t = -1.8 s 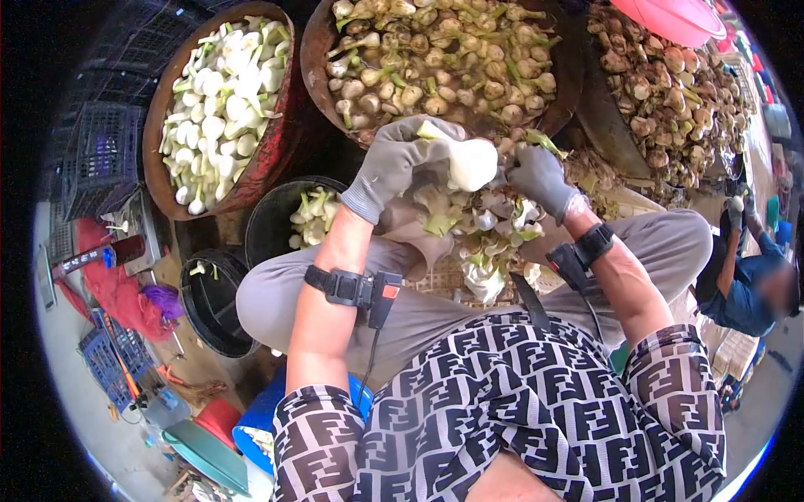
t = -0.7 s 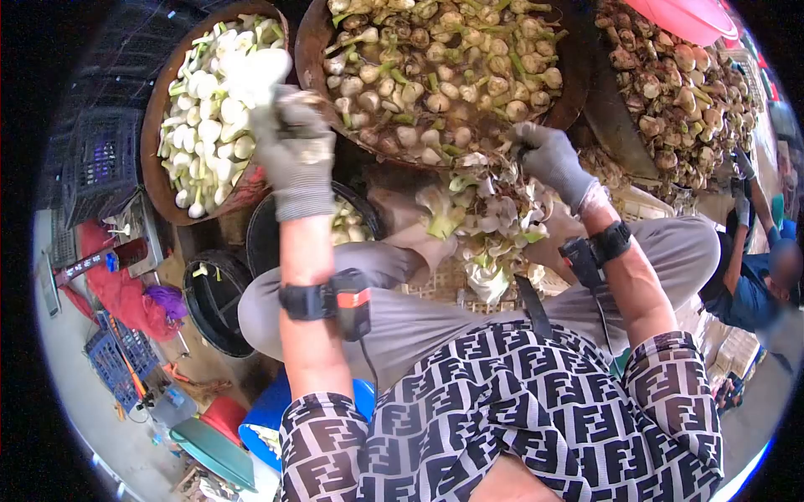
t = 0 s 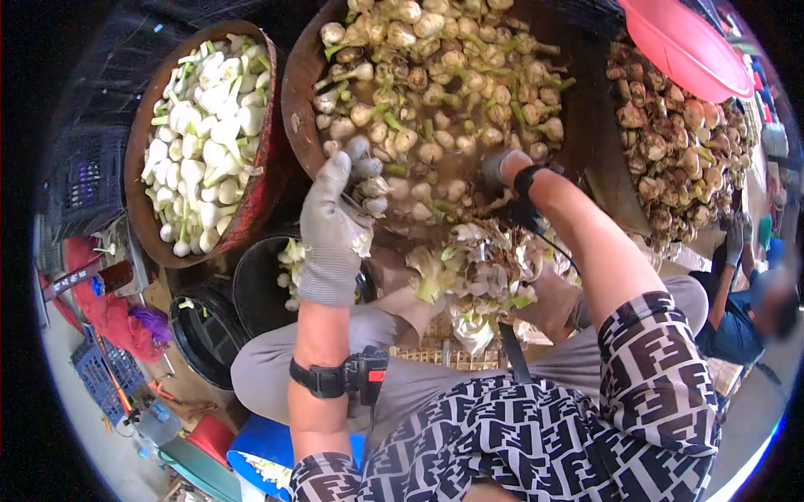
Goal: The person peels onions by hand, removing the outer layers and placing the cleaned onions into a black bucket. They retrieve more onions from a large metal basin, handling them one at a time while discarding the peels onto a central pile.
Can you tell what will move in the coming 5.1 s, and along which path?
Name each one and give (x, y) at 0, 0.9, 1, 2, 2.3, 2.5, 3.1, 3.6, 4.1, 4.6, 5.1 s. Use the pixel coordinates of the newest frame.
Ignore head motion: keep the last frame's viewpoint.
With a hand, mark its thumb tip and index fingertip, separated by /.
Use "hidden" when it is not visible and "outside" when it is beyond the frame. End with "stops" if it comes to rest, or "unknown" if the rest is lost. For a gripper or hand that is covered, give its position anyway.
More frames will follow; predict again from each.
onion with green stem: hidden (445, 214) (452, 219) (451, 231) (450, 232) (447, 231) (437, 229) (435, 223) (435, 223) (443, 247) (441, 230)
small dark-handled knife: hidden (502, 215) (494, 224) (480, 221) (477, 216) (478, 220) (482, 233) (489, 234) (496, 234) (514, 242) (517, 253)
left hand: (332, 158)/(360, 147) (458, 232)/(446, 179) (468, 240)/(450, 190) (456, 252)/(451, 210) (445, 248)/(449, 212) (441, 245)/(445, 211) (438, 223)/(441, 215) (442, 220)/(439, 206) (422, 207)/(436, 216) (441, 223)/(440, 214) (423, 224)/(442, 207)
right hand: (495, 176)/(497, 173) (484, 209)/(476, 204) (478, 207)/(467, 213) (464, 220)/(459, 222) (464, 229)/(455, 218) (463, 236)/(452, 226) (469, 232)/(467, 217) (473, 222)/(464, 217) (471, 248)/(468, 235) (482, 264)/(484, 254) (509, 283)/(519, 256)

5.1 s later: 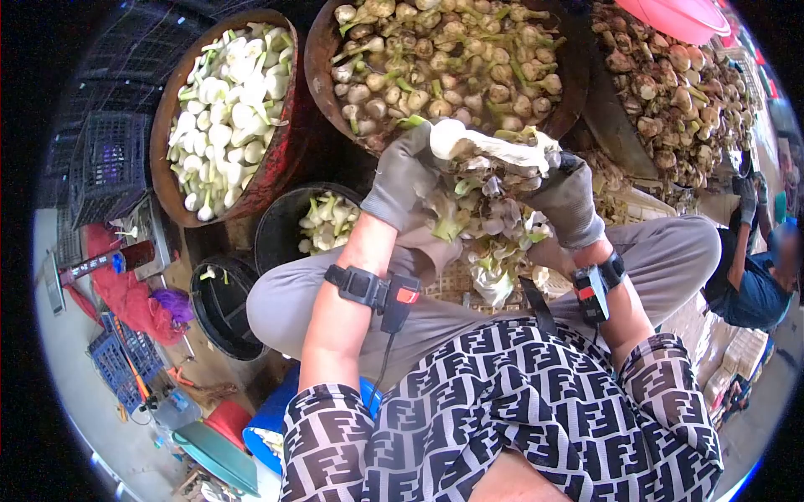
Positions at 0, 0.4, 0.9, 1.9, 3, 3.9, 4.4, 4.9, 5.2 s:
onion with green stem: (447, 138) (426, 126) (484, 137) (510, 210) (418, 162) hidden hidden hidden hidden
handful of onion peels: hidden hidden hidden hidden (535, 217) (535, 217) (507, 206) (511, 188) (595, 163)
left hand: (431, 131)/(447, 120) (399, 121)/(420, 120) (447, 119)/(466, 118) (527, 194)/(525, 186) (427, 180)/(412, 179) (449, 184)/(440, 182) (453, 213)/(445, 213) (513, 212)/(499, 200) (594, 203)/(580, 192)
right hand: (514, 179)/(519, 151) (515, 203)/(523, 191) (509, 148)/(517, 137) (561, 194)/(540, 175) (566, 152)/(560, 146) (485, 182)/(483, 165) (537, 203)/(536, 197) (508, 201)/(509, 192) (580, 171)/(582, 162)

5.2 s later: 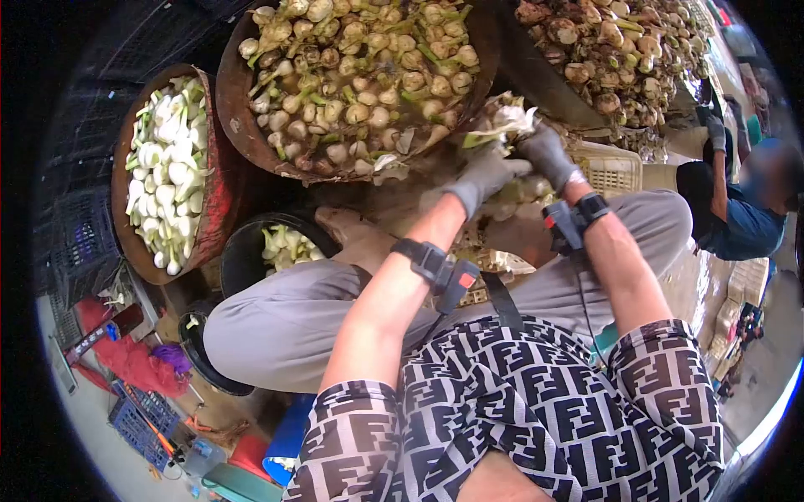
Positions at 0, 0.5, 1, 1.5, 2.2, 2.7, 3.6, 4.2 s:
onion with green stem: hidden hidden hidden (390, 133) (351, 144) (343, 137) (366, 169) (302, 136)
small dark-handled knife: hidden hidden hidden hidden (391, 131) (389, 142) (415, 139) hidden
left hand: (523, 171)/(510, 161) (385, 172)/(372, 171) (286, 122)/(282, 115) (306, 134)/(297, 125) (370, 159)/(353, 133) (326, 134)/(345, 135) (357, 156)/(351, 148) (267, 140)/(284, 139)
right hand: (507, 139)/(509, 128) (534, 121)/(531, 108) (379, 125)/(380, 126) (389, 120)/(383, 120) (382, 144)/(372, 137) (372, 139)/(368, 128) (398, 171)/(389, 159) (449, 177)/(439, 169)

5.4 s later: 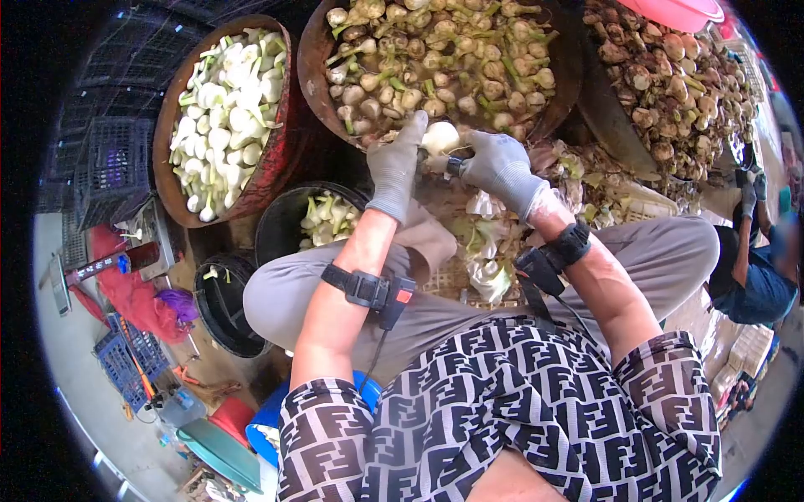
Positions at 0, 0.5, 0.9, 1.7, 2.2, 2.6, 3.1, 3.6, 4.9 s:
onion with green stem: hidden hidden hidden hidden hidden hidden hidden (432, 121) (424, 135)
small dark-handled knife: (454, 164) (481, 159) (502, 155) hidden hidden hidden hidden (464, 112) (484, 135)
left hand: (423, 116)/(411, 118) (430, 126)/(425, 139) (406, 108)/(415, 128) (308, 82)/(335, 78) (329, 84)/(351, 84) (329, 84)/(348, 85) (345, 82)/(361, 84) (444, 138)/(422, 108) (406, 113)/(419, 129)
right hand: (444, 164)/(469, 150) (482, 150)/(487, 142) (490, 146)/(497, 131) (439, 120)/(440, 117) (463, 115)/(465, 110) (440, 95)/(445, 90) (453, 108)/(450, 107) (445, 115)/(441, 111) (462, 155)/(457, 139)

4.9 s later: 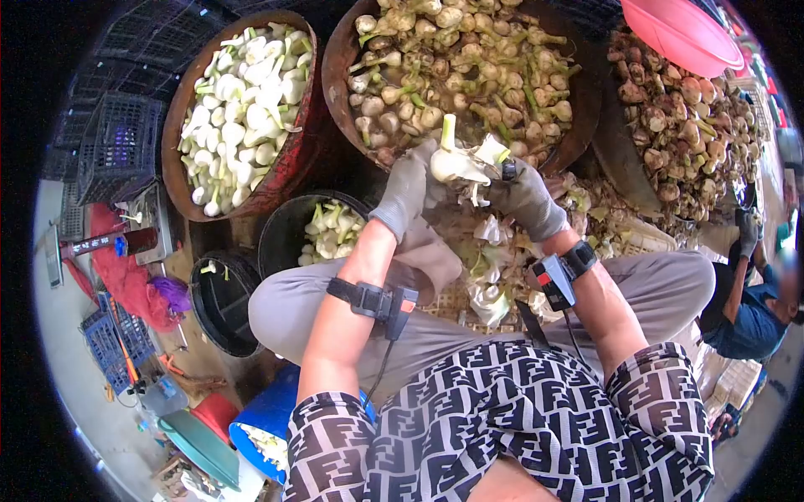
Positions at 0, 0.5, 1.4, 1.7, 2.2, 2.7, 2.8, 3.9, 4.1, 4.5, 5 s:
onion with green stem: (448, 162) (469, 167) (488, 165) (426, 112) hidden hidden hidden hidden hidden hidden hidden
large onion with green stem: hidden hidden hidden hidden hidden hidden (458, 144) (459, 161) (458, 146) (457, 158) (472, 175)
small dark-handled knife: (507, 168) (531, 166) (521, 170) hidden hidden hidden hidden (498, 170) (508, 171) (531, 175) (560, 181)
left hand: (433, 138)/(443, 154) (459, 153)/(456, 151) (459, 165)/(464, 159) (387, 131)/(386, 120) (349, 94)/(365, 83) (365, 102)/(379, 93) (397, 107)/(397, 99) (435, 132)/(466, 145) (452, 143)/(460, 147) (433, 136)/(438, 149) (456, 160)/(452, 152)
right hand: (484, 186)/(480, 169) (505, 186)/(501, 175) (510, 162)/(516, 147) (542, 186)/(539, 176) (455, 167)/(449, 164) (469, 147)/(474, 141) (476, 144)/(480, 139) (494, 167)/(486, 155) (487, 164)/(478, 154) (488, 182)/(478, 173) (535, 186)/(531, 176)

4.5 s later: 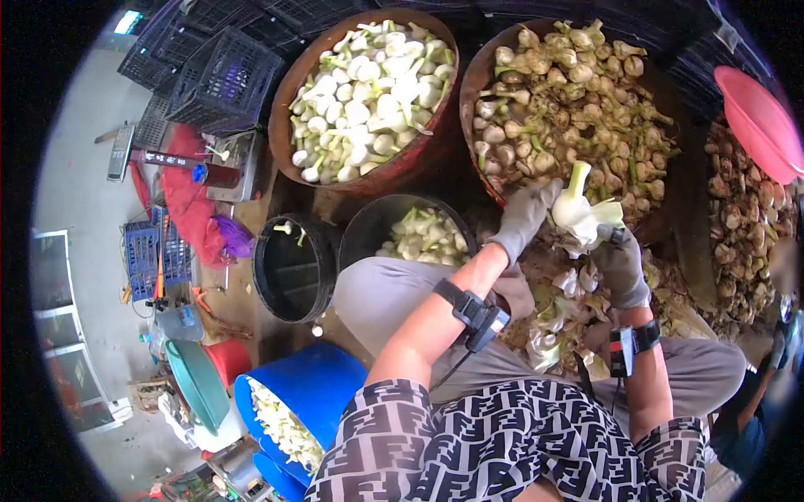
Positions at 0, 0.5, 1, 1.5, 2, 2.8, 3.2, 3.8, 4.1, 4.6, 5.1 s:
large onion with green stem: (572, 208) (581, 227) (535, 173) (571, 212) (550, 184) (445, 86) stops
onion with thick yellowish stem: hidden hidden hidden hidden hidden hidden (545, 189) (574, 205) (574, 204) (570, 207) (567, 204)
small dark-handled knife: (628, 242) (650, 253) (626, 250) (601, 247) hidden hidden hidden (600, 209) stops
left hand: (560, 183)/(557, 195) (576, 210)/(574, 202) (516, 162)/(526, 162) (557, 191)/(571, 195) (536, 165)/(548, 165) (472, 122)/(492, 119) (530, 144)/(528, 133) (579, 232)/(570, 182) (578, 229)/(569, 180) (574, 232)/(567, 182) (577, 207)/(569, 190)
right hand: (594, 237)/(589, 227) (629, 252)/(628, 242) (654, 292)/(663, 276) (591, 242)/(577, 237) (623, 218)/(613, 207) (554, 197)/(551, 188) (565, 195)/(564, 191) (590, 198)/(587, 209) (594, 203)/(586, 207) (589, 204)/(582, 209) (591, 215)/(585, 203)

